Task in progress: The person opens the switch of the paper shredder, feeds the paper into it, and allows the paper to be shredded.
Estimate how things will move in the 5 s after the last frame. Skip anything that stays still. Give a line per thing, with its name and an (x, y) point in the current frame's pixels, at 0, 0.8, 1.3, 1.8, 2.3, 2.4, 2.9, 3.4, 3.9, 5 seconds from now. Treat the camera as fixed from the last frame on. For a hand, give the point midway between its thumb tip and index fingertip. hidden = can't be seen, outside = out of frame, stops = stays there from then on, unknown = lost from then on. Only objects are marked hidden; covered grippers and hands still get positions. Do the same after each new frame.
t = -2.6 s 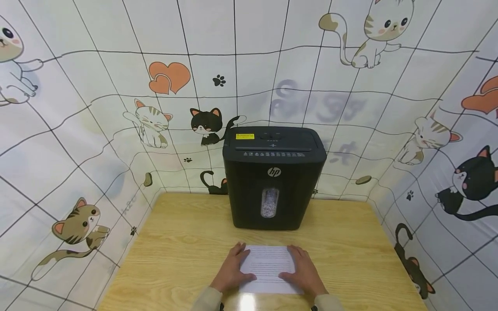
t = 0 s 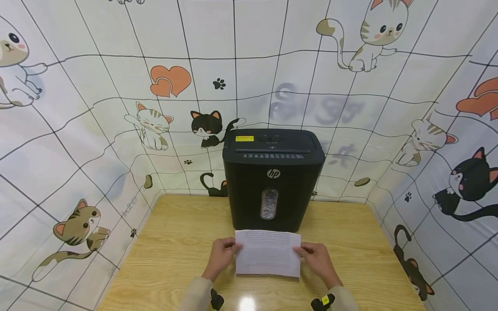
printed white paper sheet: (268, 253) (268, 229) (268, 218) (268, 208) (268, 196) (267, 194) (269, 177) (270, 156) (271, 136) (273, 132)
left hand: (244, 247) (243, 224) (243, 212) (242, 202) (241, 190) (241, 187) (239, 171) (240, 149) (241, 130) (246, 129)
right hand: (298, 250) (299, 225) (300, 215) (300, 204) (302, 192) (302, 190) (305, 173) (308, 151) (309, 130) (308, 129)

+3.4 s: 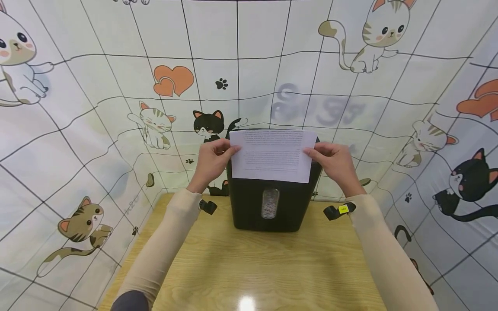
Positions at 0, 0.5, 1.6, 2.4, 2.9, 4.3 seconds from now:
printed white paper sheet: (272, 155) (273, 136) (275, 132) (274, 136) (275, 137) (274, 141)
left hand: (242, 149) (243, 130) (248, 129) (247, 136) (247, 136) (247, 140)
right hand: (310, 151) (311, 130) (310, 129) (308, 137) (308, 137) (308, 142)

